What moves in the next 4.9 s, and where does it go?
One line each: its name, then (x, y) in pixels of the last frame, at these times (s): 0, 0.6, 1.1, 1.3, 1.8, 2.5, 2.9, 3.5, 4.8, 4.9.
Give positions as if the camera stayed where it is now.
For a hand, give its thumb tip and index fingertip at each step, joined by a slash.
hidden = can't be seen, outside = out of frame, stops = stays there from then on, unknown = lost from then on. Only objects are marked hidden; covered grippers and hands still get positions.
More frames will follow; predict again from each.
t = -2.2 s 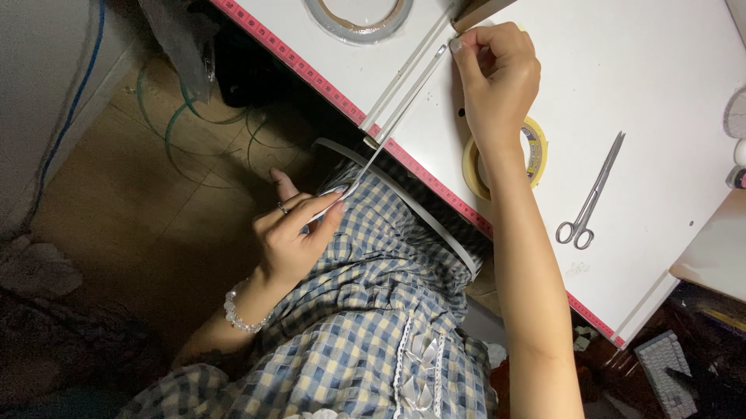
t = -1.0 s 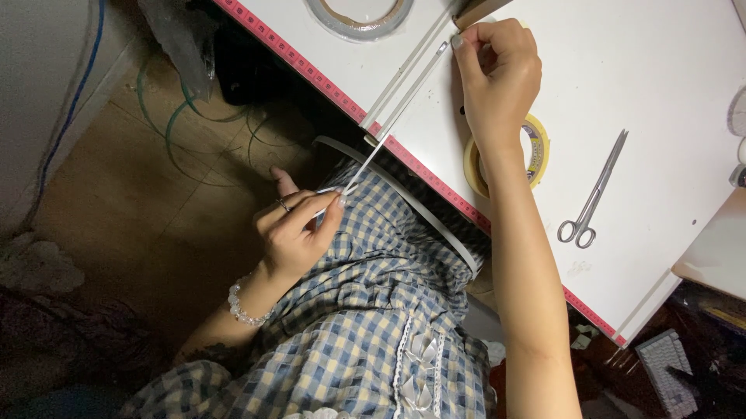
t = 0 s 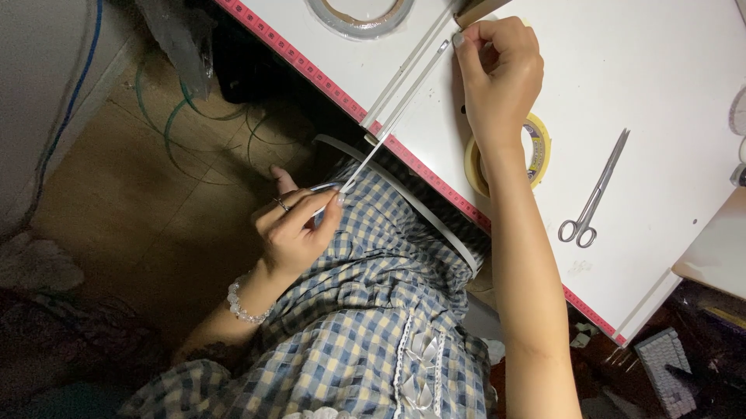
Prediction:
thin white tape roll: (323, 201) (321, 202) (320, 202) (322, 202) (325, 203) (331, 202) (335, 177) (338, 174) (324, 186) (324, 186)
metal scissors: (596, 196) (596, 196) (596, 196) (596, 196) (596, 196) (596, 196) (576, 209) (565, 249) (450, 184) (446, 184)
left hand: (335, 193)/(336, 195) (333, 192)/(334, 193) (331, 190)/(334, 192) (331, 192)/(334, 195) (337, 194)/(337, 197) (342, 193)/(342, 189) (332, 177)/(338, 170) (331, 174)/(340, 171) (322, 183)/(330, 190) (324, 182)/(331, 189)
right hand: (471, 41)/(467, 48) (470, 41)/(467, 47) (489, 31)/(485, 32) (478, 95)/(461, 67) (409, 149)/(392, 123) (554, 233)/(589, 209) (549, 251)/(556, 240) (559, 282)/(575, 278) (483, 220)/(471, 222) (477, 216)/(467, 219)

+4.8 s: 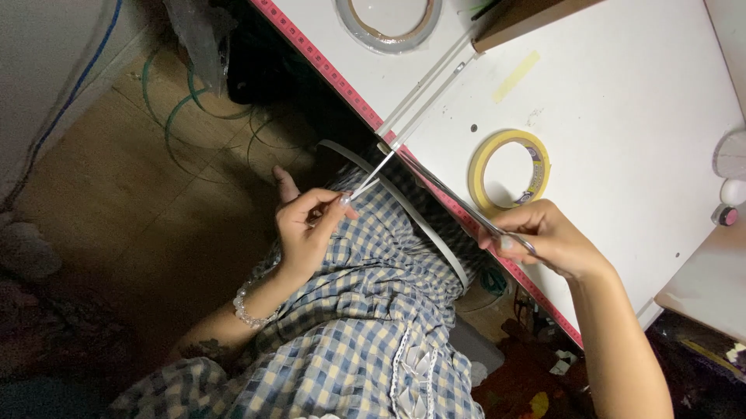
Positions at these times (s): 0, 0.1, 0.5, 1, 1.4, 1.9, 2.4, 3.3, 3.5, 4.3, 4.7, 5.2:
thin white tape roll: (347, 199) (348, 199) (349, 201) (342, 200) (355, 207) (358, 215) (366, 235) (355, 216) (349, 215) (341, 214) stops
metal scissors: (466, 207) (463, 207) (460, 203) (554, 265) (607, 248) (605, 238) (606, 254) stops
left hand: (346, 196)/(352, 203) (348, 195)/(354, 202) (351, 200)/(354, 206) (333, 204)/(340, 214) (345, 206)/(352, 219) (348, 219)/(356, 224) (371, 244)/(373, 242) (363, 230)/(364, 221) (355, 221)/(356, 215) (348, 212)/(348, 207) stops
right hand: (494, 244)/(480, 244) (489, 239)/(477, 241) (484, 235)/(473, 235) (557, 300)/(540, 281) (588, 279)/(594, 277) (593, 270)/(605, 257) (430, 212)/(422, 207) (469, 126)/(466, 137) (488, 86)/(484, 99) (496, 73)/(491, 70) (497, 73)/(492, 71) (500, 75)/(495, 77)

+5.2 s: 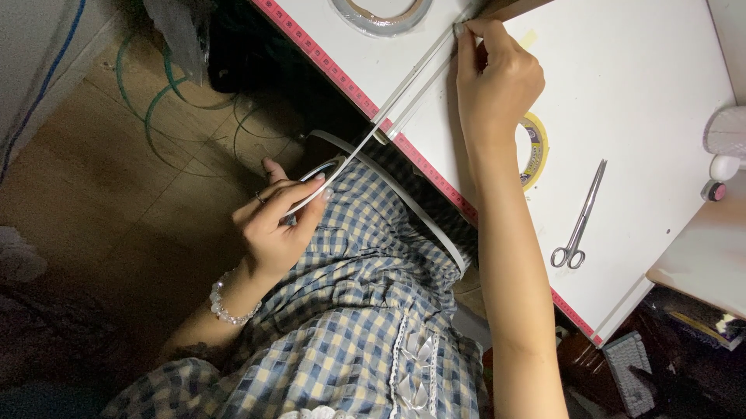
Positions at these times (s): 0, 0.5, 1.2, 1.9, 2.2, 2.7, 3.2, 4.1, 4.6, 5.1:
thin white tape roll: (312, 189) (312, 191) (309, 190) (307, 189) (306, 189) (312, 186) (311, 186) (315, 195) (322, 175) (324, 172)
metal scissors: (584, 219) (584, 219) (584, 219) (584, 219) (584, 219) (584, 219) (584, 219) (585, 237) (545, 253) (538, 267)
left hand: (319, 187)/(319, 181) (324, 189)/(322, 182) (320, 182)/(320, 179) (320, 180)/(319, 178) (317, 178)/(318, 177) (318, 178)/(318, 176) (319, 178)/(318, 177) (326, 190)/(322, 183) (314, 171)/(318, 168) (313, 174)/(320, 169)
right hand: (476, 37)/(470, 38) (477, 35)/(472, 36) (476, 35)/(470, 36) (476, 33)/(477, 44) (478, 28)/(482, 50) (472, 77)/(458, 33) (450, 100)/(433, 57) (540, 257)/(574, 236) (529, 284)/(535, 276) (532, 299)/(551, 282)

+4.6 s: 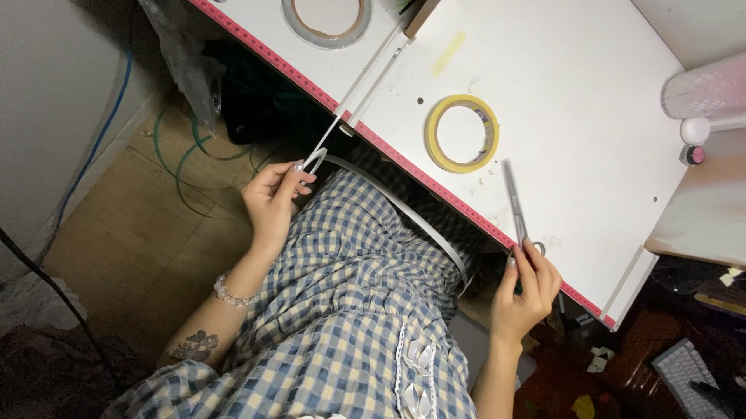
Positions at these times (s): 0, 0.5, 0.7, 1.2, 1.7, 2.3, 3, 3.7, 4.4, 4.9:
thin white tape roll: (307, 170) (309, 167) (308, 166) (298, 168) (299, 168) (302, 172) (284, 183) (319, 201) (325, 214) (302, 206)
metal scissors: (518, 218) (522, 240) (524, 248) (412, 157) (413, 144) (404, 143) (504, 187) (549, 182) (512, 181) (512, 181)
left hand: (299, 165)/(303, 164) (299, 170)/(306, 166) (302, 169)/(307, 164) (298, 163)/(303, 159) (301, 164)/(306, 162) (305, 166)/(310, 167) (277, 180)/(284, 188) (325, 198)/(329, 191) (325, 229)/(329, 221) (307, 211)/(311, 202)
right hand: (513, 255)/(516, 246) (526, 276)/(540, 255) (538, 288)/(543, 267) (442, 183)/(435, 186) (436, 166)/(433, 176) (431, 165)/(426, 175) (506, 208)/(495, 212) (538, 206)/(545, 208) (383, 201)/(376, 197) (389, 141)/(391, 147)

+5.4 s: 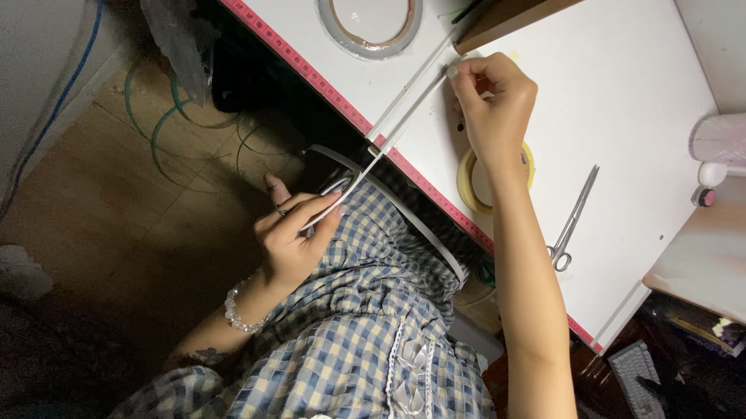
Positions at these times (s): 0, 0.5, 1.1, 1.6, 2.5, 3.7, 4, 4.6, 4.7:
right hand: (460, 68)/(456, 78) (464, 72)/(459, 79) (464, 73)/(460, 81) (464, 73)/(459, 79) (464, 70)/(461, 80) (466, 67)/(462, 76) (468, 67)/(463, 77) (472, 60)/(471, 71) (477, 62)/(472, 71)

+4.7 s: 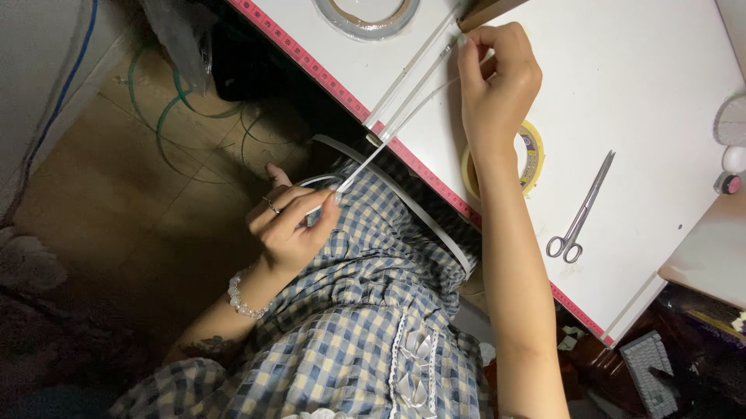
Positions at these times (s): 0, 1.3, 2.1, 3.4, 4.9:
left hand: (329, 191)/(332, 194) (325, 189)/(327, 192) (316, 201)/(318, 201) (340, 189)/(344, 194) (340, 187)/(342, 190)
right hand: (474, 43)/(468, 53) (474, 50)/(475, 65) (498, 104)/(496, 104) (469, 57)/(466, 61) (472, 58)/(470, 62)

